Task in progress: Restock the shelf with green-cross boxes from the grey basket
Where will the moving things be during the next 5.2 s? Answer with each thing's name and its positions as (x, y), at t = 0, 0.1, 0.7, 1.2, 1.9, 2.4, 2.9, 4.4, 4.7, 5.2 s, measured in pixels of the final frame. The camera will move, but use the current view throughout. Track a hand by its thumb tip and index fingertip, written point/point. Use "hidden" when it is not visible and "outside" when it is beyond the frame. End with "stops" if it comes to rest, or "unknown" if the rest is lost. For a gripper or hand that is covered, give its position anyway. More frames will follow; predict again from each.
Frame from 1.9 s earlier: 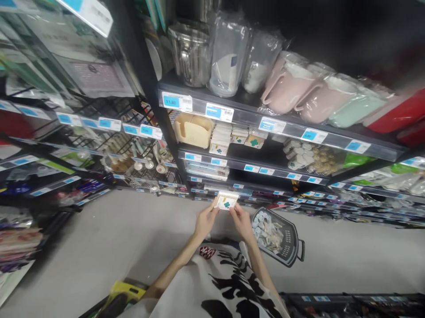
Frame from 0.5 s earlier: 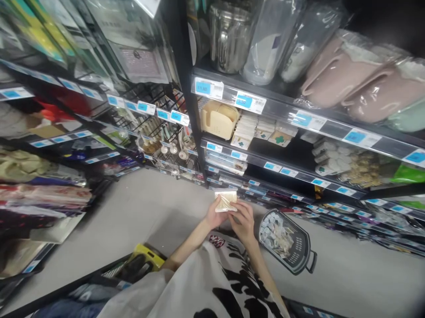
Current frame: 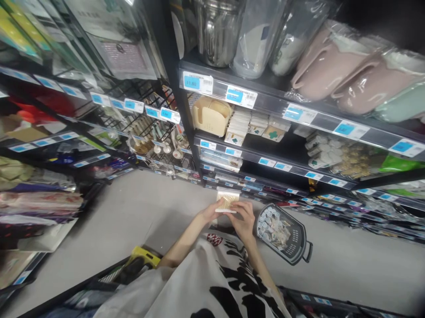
small green-cross box: (228, 201) (229, 201) (237, 200) (241, 198) (270, 159) (273, 136) (268, 137) hidden hidden hidden
left hand: (226, 197)/(234, 198) (228, 197)/(235, 201) (237, 209)/(233, 187) (241, 209)/(236, 190) (254, 202)/(257, 195) (245, 187)/(249, 184) (237, 177)/(242, 176) (235, 138)/(230, 138) stops
right hand: (227, 210)/(229, 210) (229, 209)/(230, 209) (242, 203)/(239, 200) (246, 204)/(245, 198) (278, 159)/(278, 156) (265, 132)/(266, 135) (261, 133)/(259, 135) (256, 134)/(253, 133) (255, 136)/(253, 136) (250, 135)/(252, 136)

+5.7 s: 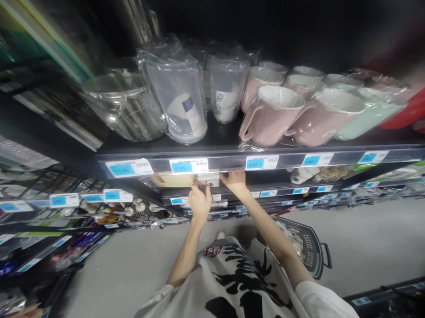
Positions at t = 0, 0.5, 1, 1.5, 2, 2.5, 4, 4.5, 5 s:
left hand: (208, 184)/(200, 183) (206, 186)/(200, 183) (205, 185)/(201, 181) (204, 200)/(203, 199) (225, 224)/(230, 225) (247, 234)/(251, 238) (281, 286)/(279, 293) (260, 282)/(257, 291) (272, 283)/(269, 278)
right hand: (221, 172)/(225, 171) (221, 170)/(224, 170) (222, 169)/(226, 170) (228, 168)/(227, 168) (234, 182)/(228, 176) (258, 236)/(253, 230) (301, 261)/(300, 259) unknown

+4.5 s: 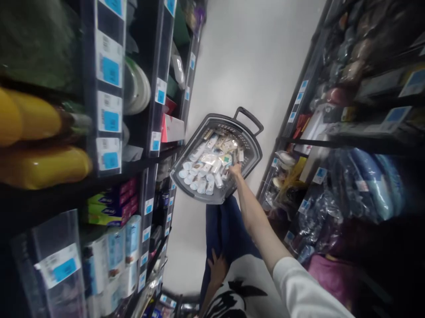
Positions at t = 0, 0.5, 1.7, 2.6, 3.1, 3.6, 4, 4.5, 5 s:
left hand: (223, 263)/(230, 258) (229, 263)/(227, 246) unknown

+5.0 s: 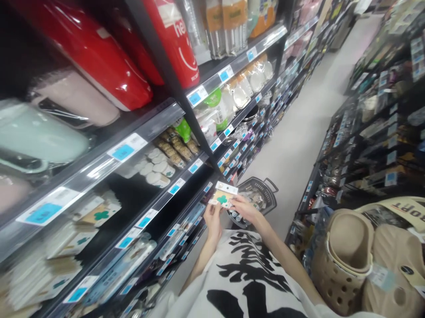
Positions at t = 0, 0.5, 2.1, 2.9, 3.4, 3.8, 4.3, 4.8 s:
small green-cross box: (224, 196) (219, 221) (98, 210) (103, 207) (103, 206) (102, 208) (100, 211) (99, 212)
left hand: (220, 202)/(218, 199) (217, 216)/(216, 209) (94, 215)/(86, 210) (111, 206)/(101, 206) (112, 207)/(103, 206) (114, 211)/(109, 212) (116, 213)/(113, 216) (118, 213)/(114, 214)
right hand: (229, 200)/(225, 195) (222, 215)/(215, 208) (228, 211)/(224, 208) stops

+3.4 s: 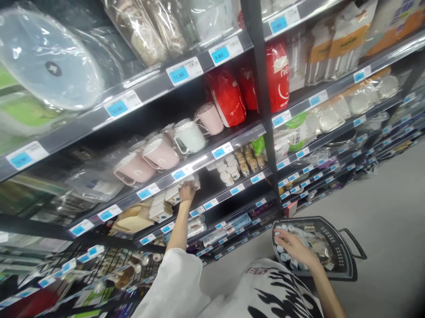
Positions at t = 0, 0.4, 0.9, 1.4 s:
left hand: (196, 186)/(193, 183) (196, 189)/(194, 189) stops

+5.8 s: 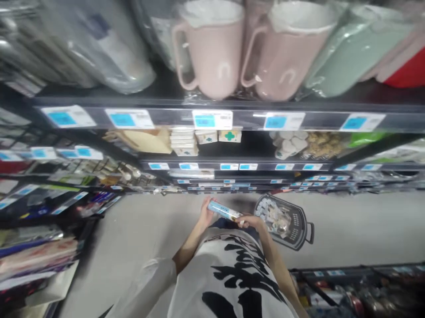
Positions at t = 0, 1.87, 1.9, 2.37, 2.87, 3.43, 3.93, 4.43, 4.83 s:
light blue and white packaged roll: (226, 212) (222, 200) (223, 200) (228, 201) (231, 202) (220, 200) (211, 195) (223, 205) (238, 202)
left hand: (212, 198)/(211, 198) (210, 192)/(208, 191) (211, 193)/(209, 190) (217, 201)/(219, 197) (220, 203)/(221, 205) (220, 202)/(220, 198) (213, 196)/(213, 196) (219, 207)/(226, 204) (230, 200)/(228, 186)

